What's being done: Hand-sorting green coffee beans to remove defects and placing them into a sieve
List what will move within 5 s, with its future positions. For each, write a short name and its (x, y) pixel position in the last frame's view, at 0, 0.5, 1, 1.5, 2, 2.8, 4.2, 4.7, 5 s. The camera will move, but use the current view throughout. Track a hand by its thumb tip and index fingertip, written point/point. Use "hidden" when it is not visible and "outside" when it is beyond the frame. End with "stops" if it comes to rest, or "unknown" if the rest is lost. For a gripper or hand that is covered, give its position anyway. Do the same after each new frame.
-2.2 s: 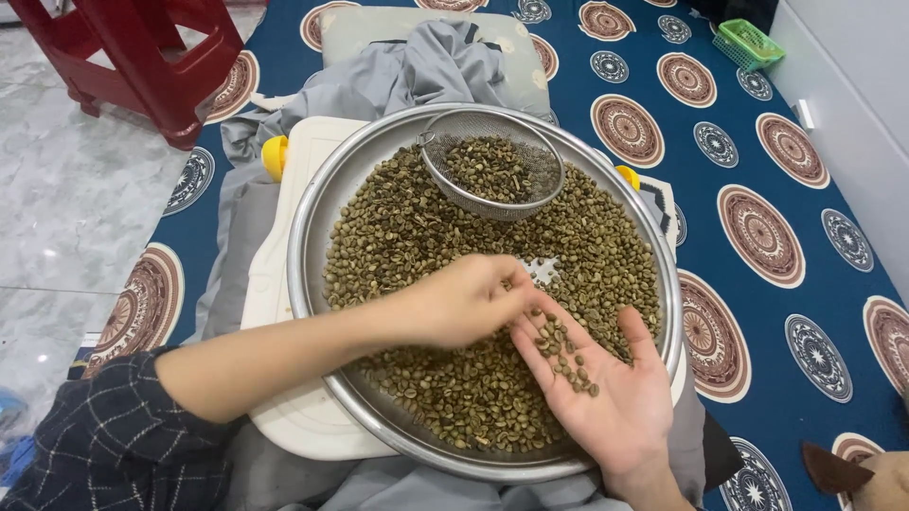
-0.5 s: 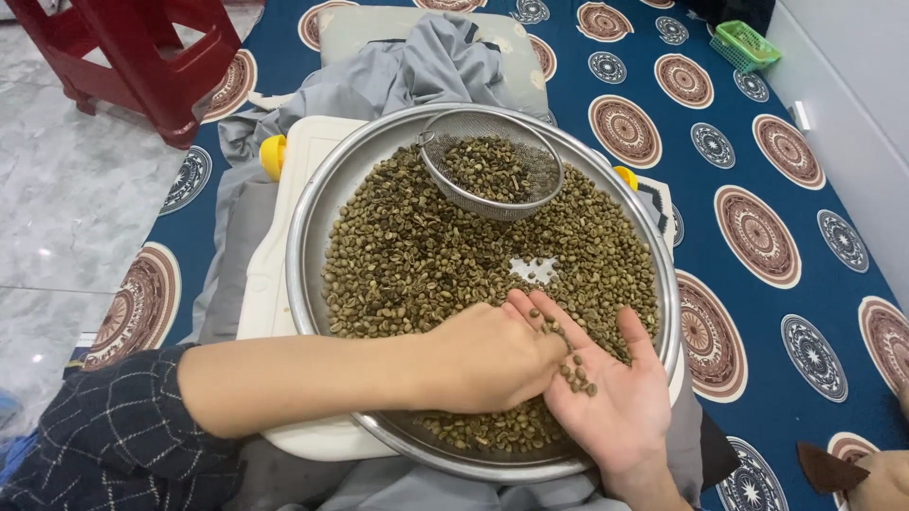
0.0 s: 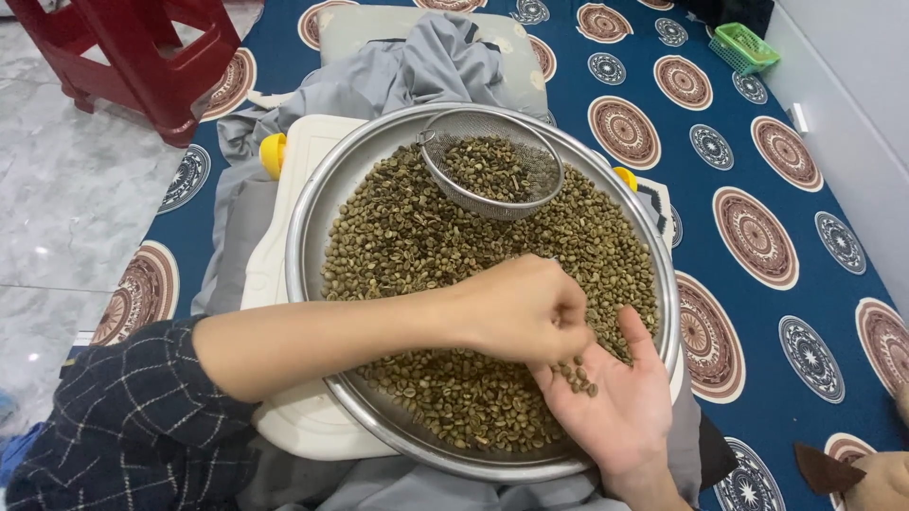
handful of green coffee beans: (574, 373) (570, 368) (565, 355) (565, 363) (564, 358) (566, 365) (574, 363) hidden hidden
left hand: (571, 339)/(561, 346) (554, 329)/(558, 313) (511, 158)/(512, 171) (533, 321)/(534, 310) (482, 152)/(502, 143) (566, 320)/(558, 302) (553, 240)/(558, 231) (506, 173)/(510, 163) (502, 175)/(503, 166)
right hand: (624, 312)/(554, 302) (622, 310)/(545, 300) (624, 309)/(538, 289) (620, 310)/(542, 297) (623, 309)/(532, 293) (621, 310)/(541, 298) (628, 314)/(547, 291) (501, 352)/(509, 269) (437, 353)/(440, 289)

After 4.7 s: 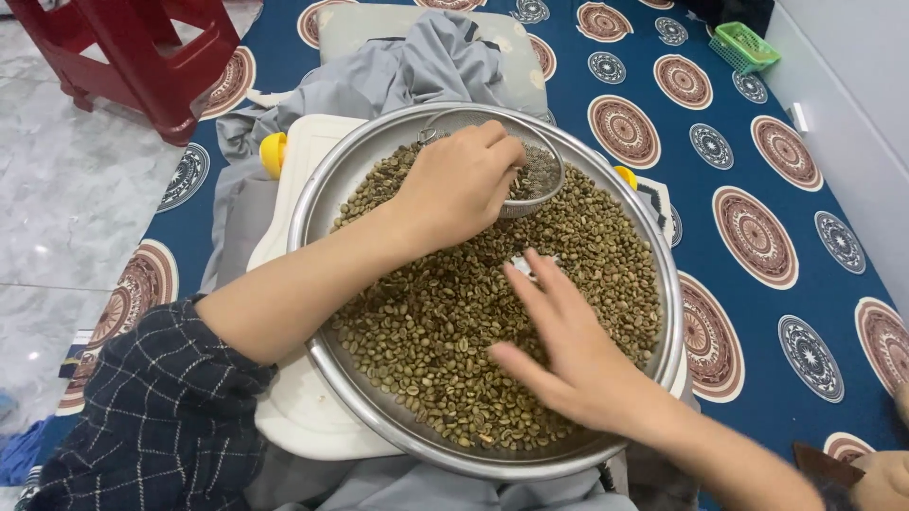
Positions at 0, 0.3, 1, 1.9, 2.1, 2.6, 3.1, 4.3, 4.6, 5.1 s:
handful of green coffee beans: hidden hidden (622, 322) (577, 359) (573, 359) (565, 352) (570, 355) (569, 356) (569, 357) (569, 364)
left hand: (507, 171)/(511, 160) (503, 173)/(504, 164) (515, 189)/(520, 182) (538, 355)/(555, 336) (532, 353)/(532, 342) (531, 279)/(544, 284) (522, 340)/(520, 333) (539, 325)/(538, 304) (536, 308)/(539, 309) (554, 319)/(551, 299)
right hand: (502, 350)/(510, 267) (437, 350)/(440, 287) (610, 244)/(619, 281) (596, 311)/(556, 303) (591, 316)/(545, 308) (587, 308)/(535, 289) (588, 309)/(535, 283) (594, 311)/(545, 298) (589, 308)/(540, 299) (586, 314)/(548, 292)

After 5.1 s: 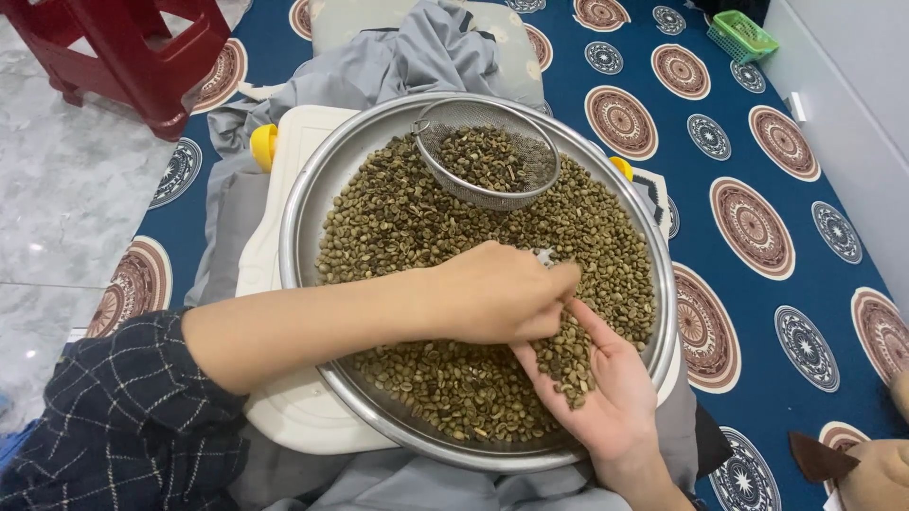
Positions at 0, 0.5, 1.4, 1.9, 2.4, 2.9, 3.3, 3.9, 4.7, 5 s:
left hand: (550, 313)/(548, 294) (539, 309)/(553, 307) (547, 318)/(544, 304) (535, 319)/(534, 314) (523, 273)/(509, 292) (527, 315)/(509, 310) (525, 246)/(524, 256) (522, 293)/(519, 290) (506, 245)/(483, 268) (522, 289)/(526, 287)
right hand: (583, 308)/(545, 287) (579, 307)/(533, 293) (571, 312)/(513, 304) (567, 310)/(518, 296) (573, 308)/(521, 283) (573, 310)/(526, 302) (574, 309)/(518, 286) (589, 309)/(539, 290) (584, 307)/(531, 276) (587, 308)/(536, 292)

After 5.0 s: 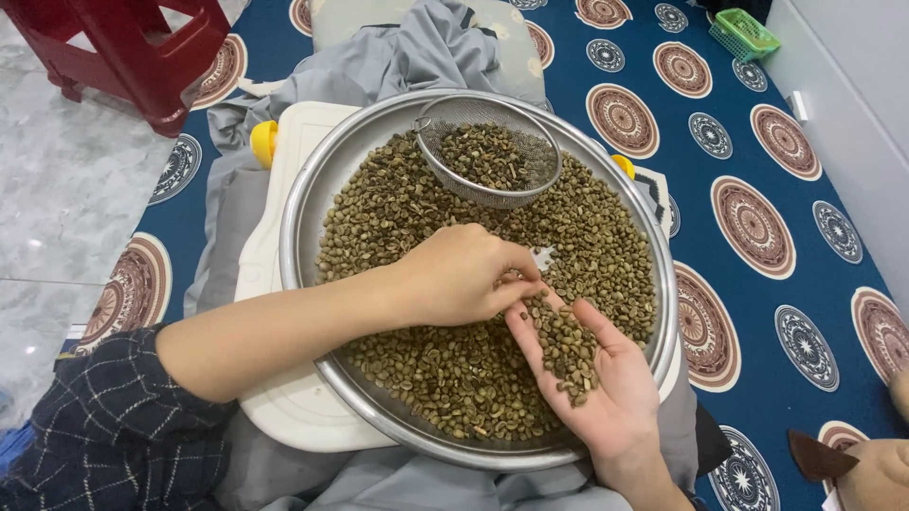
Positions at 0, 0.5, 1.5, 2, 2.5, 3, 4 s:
left hand: (523, 286)/(526, 285) (516, 297)/(500, 291) (517, 321)/(507, 309) (542, 280)/(548, 292) (543, 313)/(512, 314) (537, 296)/(541, 295) (507, 315)/(513, 312)
right hand: (587, 306)/(536, 290) (584, 307)/(536, 292) (575, 310)/(522, 291) (576, 305)/(524, 293) (577, 305)/(525, 294) (577, 305)/(533, 292) (572, 308)/(524, 305)

